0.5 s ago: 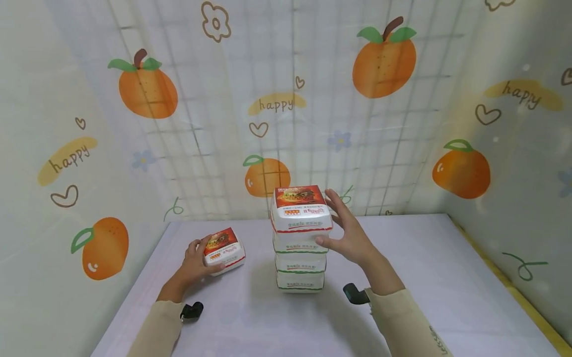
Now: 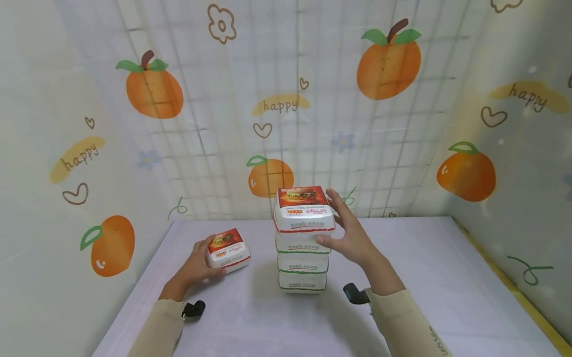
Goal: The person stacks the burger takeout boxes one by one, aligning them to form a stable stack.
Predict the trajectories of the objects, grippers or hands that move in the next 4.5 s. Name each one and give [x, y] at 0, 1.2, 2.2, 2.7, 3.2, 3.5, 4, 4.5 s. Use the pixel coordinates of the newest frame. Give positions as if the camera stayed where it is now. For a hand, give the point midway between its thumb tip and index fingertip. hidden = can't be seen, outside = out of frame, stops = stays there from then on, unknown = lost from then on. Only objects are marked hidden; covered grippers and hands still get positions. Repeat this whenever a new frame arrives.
white burger box with red printed lid: [229, 250] [243, 181] [298, 174] [305, 178] [310, 179] [308, 179] stops
left hand: [242, 249] [251, 187] [301, 171] [308, 175] [307, 176] [303, 176] [305, 180] [302, 181]
right hand: [337, 211] [336, 206] [343, 200] stops

